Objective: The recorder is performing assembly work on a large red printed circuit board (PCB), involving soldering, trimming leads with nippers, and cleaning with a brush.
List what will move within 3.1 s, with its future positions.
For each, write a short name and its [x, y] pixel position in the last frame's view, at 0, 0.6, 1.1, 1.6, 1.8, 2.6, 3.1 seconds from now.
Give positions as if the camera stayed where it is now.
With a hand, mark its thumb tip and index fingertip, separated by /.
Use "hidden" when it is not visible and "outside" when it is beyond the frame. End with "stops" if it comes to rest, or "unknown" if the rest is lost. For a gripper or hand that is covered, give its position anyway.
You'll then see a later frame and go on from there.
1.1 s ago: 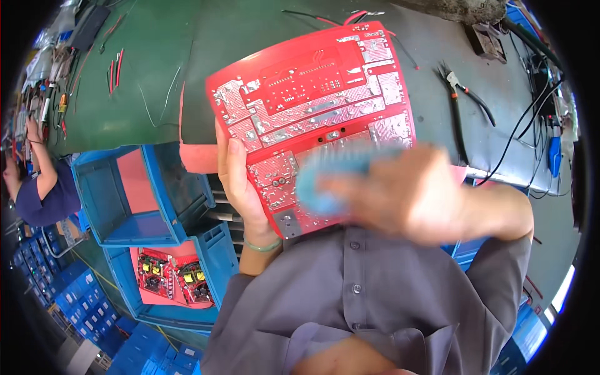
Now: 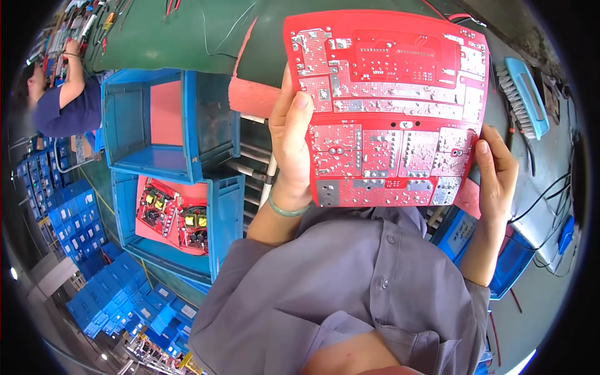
large red circuit board: [389, 112] [384, 112] [376, 104] [383, 103] [386, 100] [384, 109] [380, 108]
left hand: [303, 96]/[303, 54] [245, 106]/[280, 42] [233, 79]/[268, 31] [248, 65]/[287, 31] [256, 64]/[303, 28] [265, 50]/[317, 17] [268, 53]/[318, 20]
right hand: [477, 141]/[474, 120] [469, 132]/[462, 112] [471, 135]/[462, 110] [474, 141]/[464, 117] [471, 136]/[460, 112] [512, 131]/[516, 118] [514, 134]/[544, 118]

